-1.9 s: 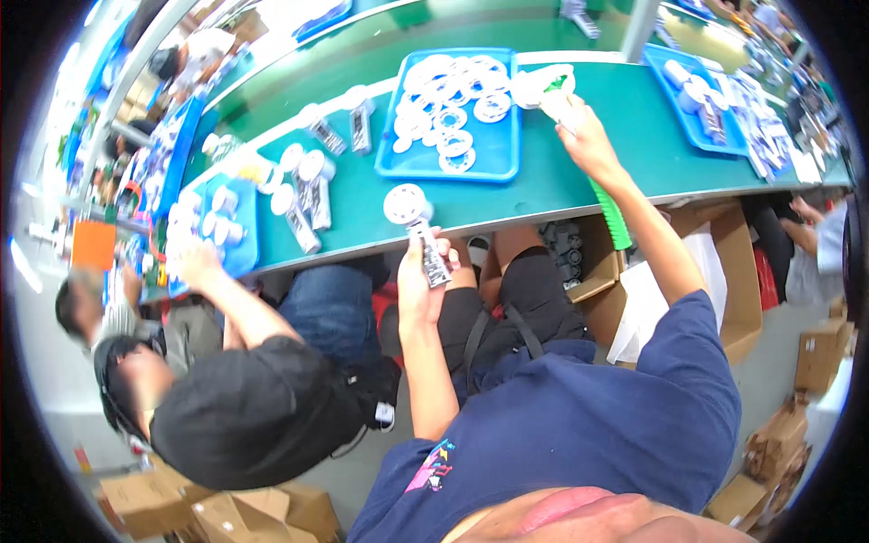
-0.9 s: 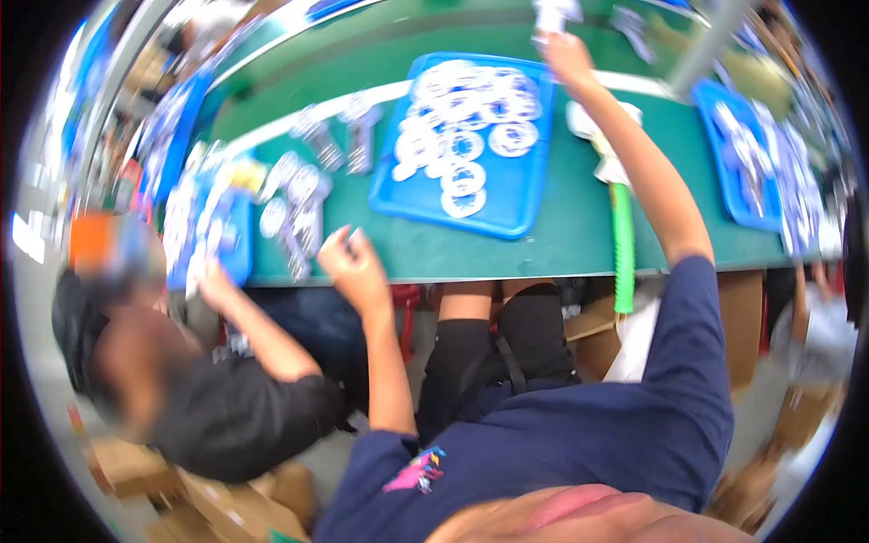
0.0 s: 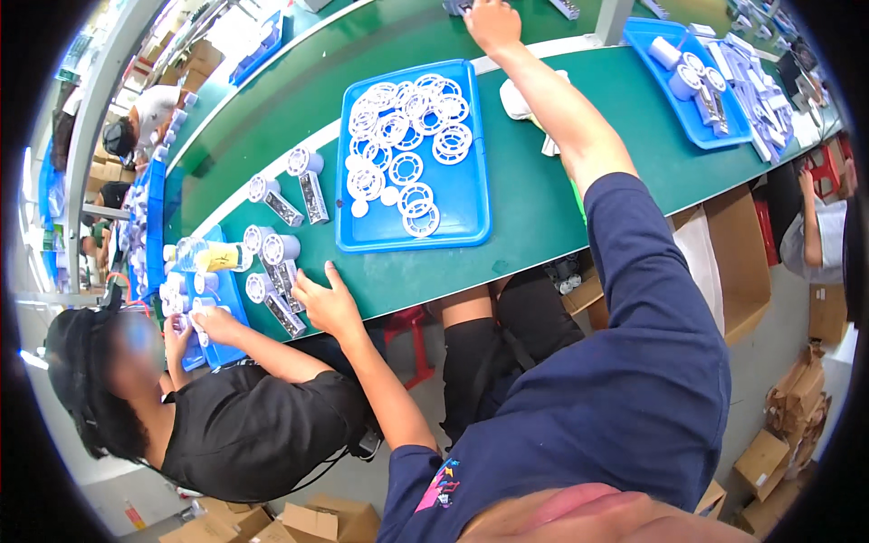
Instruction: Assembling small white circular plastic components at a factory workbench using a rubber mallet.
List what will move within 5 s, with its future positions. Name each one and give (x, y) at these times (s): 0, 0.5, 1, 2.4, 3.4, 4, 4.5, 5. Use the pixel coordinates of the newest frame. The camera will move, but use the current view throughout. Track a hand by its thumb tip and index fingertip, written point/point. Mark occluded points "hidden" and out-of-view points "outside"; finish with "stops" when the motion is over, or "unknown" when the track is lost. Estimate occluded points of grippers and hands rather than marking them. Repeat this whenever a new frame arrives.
white handheld fan body: (458, 5) (490, 20) stops
white handheld fan body: (282, 267) (282, 267) (282, 267) (282, 267) (283, 257) (362, 289) (400, 302) (416, 303)
small white round cap: (360, 208) (360, 208) (360, 208) (360, 208) (360, 208) (360, 199) (373, 247) (407, 291)
left hand: (327, 261)/(300, 268) (334, 255)/(319, 255) (329, 265)/(320, 265) (327, 276)/(324, 277) (314, 267)/(291, 272) (380, 301)/(370, 296) (404, 296)/(418, 293) (416, 304)/(426, 296)
right hand: (472, 11)/outside (467, 113)/(468, 94) (601, 86)/(609, 84) (656, 57)/(668, 44) (506, 206)/(517, 174) (376, 198)/(359, 190) (377, 238)/(371, 229) (422, 295)/(412, 274)

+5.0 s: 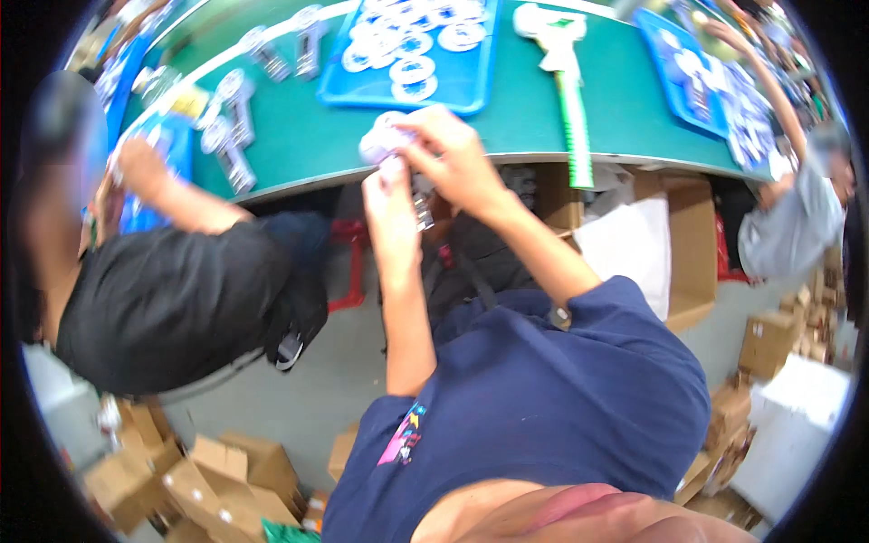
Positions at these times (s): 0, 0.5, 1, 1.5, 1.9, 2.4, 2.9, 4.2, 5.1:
white-wrapped mallet with green handle: (566, 79) (566, 79) (566, 79) (566, 79) (566, 79) (566, 79) (566, 79) (566, 79) (639, 106)
white handheld fan body: (396, 156) (423, 151) (413, 160) (399, 166) (391, 166) (392, 162) (389, 163) (391, 159) (515, 143)
small white round cap: (395, 133) (443, 122) (428, 131) (397, 136) (388, 134) (391, 131) (386, 132) hidden hidden
white slotted plastic ring: hidden hidden hidden hidden hidden hidden (388, 51) (388, 128) (532, 120)
left hand: (394, 161)/(402, 165) (437, 156)/(432, 160) (426, 162)/(428, 170) (393, 166)/(409, 173) (383, 164)/(407, 167) (383, 161)/(408, 163) (381, 162)/(406, 164) (381, 157)/(405, 159) (545, 155)/(526, 181)
right hand: (405, 149)/(401, 125) (452, 130)/(455, 110) (436, 141)/(438, 125) (441, 44)/(437, 36) (393, 50)/(398, 36) (365, 73)/(364, 57) (377, 54)/(379, 53) (395, 140)/(386, 93) (625, 86)/(628, 84)

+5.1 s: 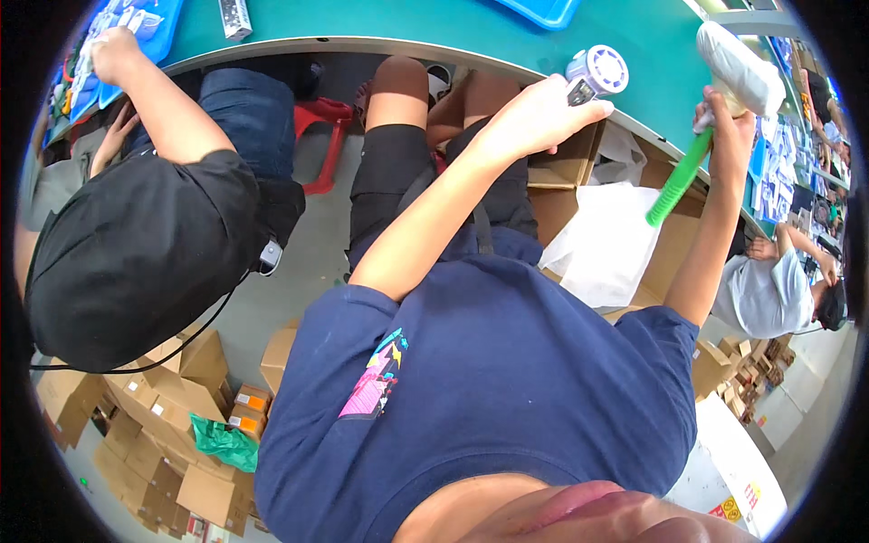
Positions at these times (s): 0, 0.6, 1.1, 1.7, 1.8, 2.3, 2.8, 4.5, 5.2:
white-wrapped mallet with green handle: (716, 114) (706, 120) (704, 73) (677, 86) (662, 102) (664, 143) (688, 119) (675, 54) (675, 54)
white handheld fan body: (588, 81) (598, 86) (598, 86) (590, 85) (592, 83) (597, 83) (594, 85) outside outside
left hand: (608, 108)/(571, 123) (610, 108)/(577, 115) (605, 109)/(577, 110) (601, 110)/(572, 112) (604, 112)/(578, 113) (609, 108)/(579, 108) (604, 109)/(569, 121) outside outside
right hand: (706, 88)/(706, 87) (683, 107)/(682, 111) (681, 65)/(687, 70) (654, 99)/(662, 79) (657, 117)/(665, 97) (647, 155)/(659, 133) (667, 126)/(676, 121) outside outside

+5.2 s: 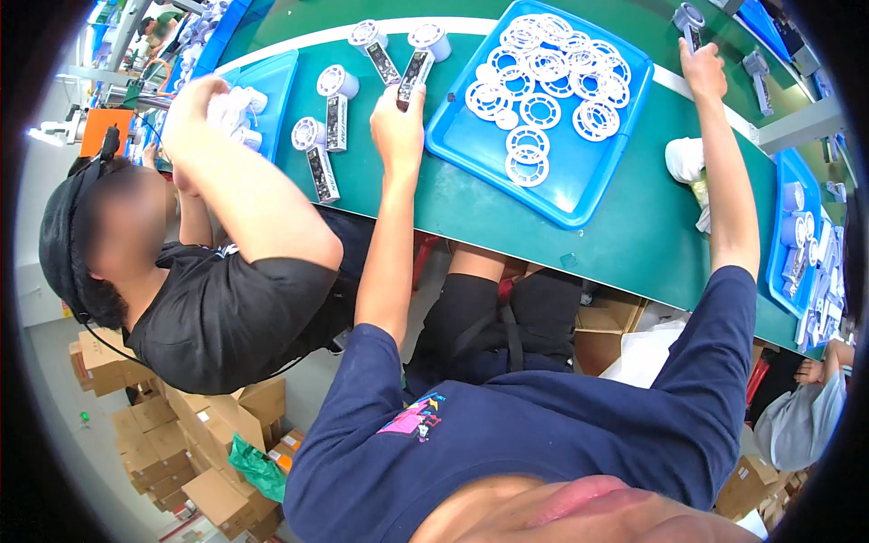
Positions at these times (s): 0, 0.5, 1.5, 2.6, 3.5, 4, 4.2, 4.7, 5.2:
white handheld fan body: (690, 27) (697, 60) (697, 60) (697, 60) (697, 60) hidden hidden hidden hidden
white handheld fan body: (420, 61) (421, 213) (471, 255) (471, 262) (469, 267) (518, 274) (519, 274) (505, 274) (501, 276)
small white round cap: (506, 119) (499, 117) (489, 222) (498, 231) (484, 228) (537, 234) (535, 234) (526, 236) hidden
white slotted plastic ring: hidden hidden hidden hidden (575, 129) (650, 225) (651, 227) (561, 235) (523, 242)
left hand: (422, 90)/(407, 94) (439, 243)/(430, 230) (487, 251)/(502, 251) (501, 263)/(504, 271) (484, 264)/(502, 261) (528, 276)/(545, 275) (531, 269)/(546, 270) (510, 261)/(522, 270) (508, 263)/(521, 269)
right hand: (680, 37)/(699, 49) (497, 129)/(499, 107) (505, 215)/(497, 200) (511, 231)/(513, 210) (563, 126)/(565, 113) (651, 220)/(676, 195) (632, 230)/(666, 212) (557, 257)/(574, 211) (532, 260)/(520, 219)

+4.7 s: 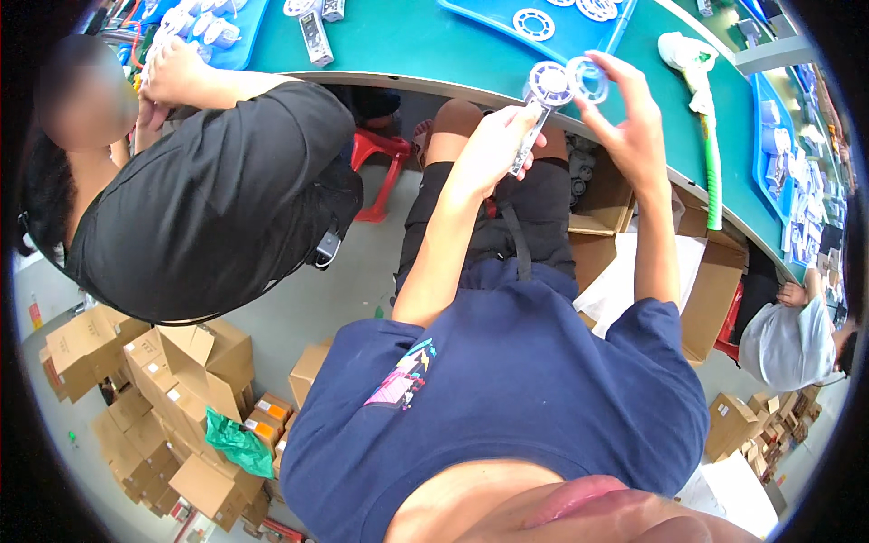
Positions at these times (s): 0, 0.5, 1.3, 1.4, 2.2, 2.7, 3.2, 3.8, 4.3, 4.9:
white-wrapped mallet with green handle: (703, 111) (703, 111) (703, 111) (703, 111) (700, 95) (643, 126) (640, 118) (605, 40) (643, 37) (602, 70)
white handheld fan body: (539, 109) (537, 109) (534, 112) (534, 112) (533, 113) (538, 112) (542, 110) (537, 104) (565, 124) (572, 128)
white slotted plastic ring: (588, 79) (552, 82) (550, 86) (549, 85) (548, 88) (551, 85) (560, 89) (555, 81) (581, 94) (587, 98)
left hand: (533, 110)/(541, 126) (532, 110)/(541, 124) (528, 112)/(535, 129) (527, 112)/(535, 130) (535, 103)/(536, 131) (544, 100)/(537, 137) (563, 121)/(541, 138) (557, 121)/(540, 136) (551, 112)/(572, 143) (561, 118)/(582, 146)
right hand: (584, 101)/(600, 56) (559, 103)/(550, 58) (563, 105)/(542, 65) (564, 107)/(544, 65) (694, 94)/(721, 94) (655, 133)/(646, 123) (655, 114)/(636, 130) (611, 42)/(621, 72) (647, 38)/(638, 69) (608, 70)/(630, 78)

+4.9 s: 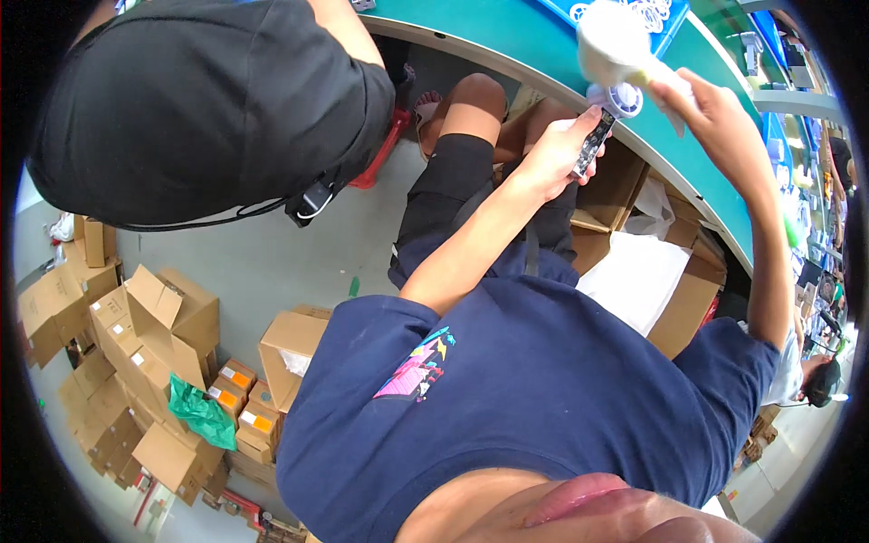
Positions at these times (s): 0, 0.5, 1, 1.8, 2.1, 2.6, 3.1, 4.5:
white-wrapped mallet with green handle: (652, 76) (696, 84) (643, 47) (655, 154) (654, 113) (647, 86) (681, 70) (722, 132)
white handheld fan body: (603, 122) (579, 113) (577, 100) (577, 99) (571, 88) (549, 96) (541, 64) outside
white slotted plastic ring: (623, 98) (594, 82) (590, 68) (591, 66) (584, 58) (571, 72) (556, 32) outside
left hand: (597, 111)/(608, 141) (564, 104)/(587, 130) (560, 90)/(582, 116) (561, 92)/(583, 115) (553, 83)/(578, 106) (537, 83)/(556, 110) (519, 54)/(558, 86) outside/(707, 0)
right hand: (664, 79)/(673, 90) (703, 99)/(703, 108) (651, 65)/(653, 63) (652, 167)/(663, 150) (657, 129)/(650, 131) (654, 95)/(644, 103) (673, 81)/(669, 82) (708, 128)/(724, 132)

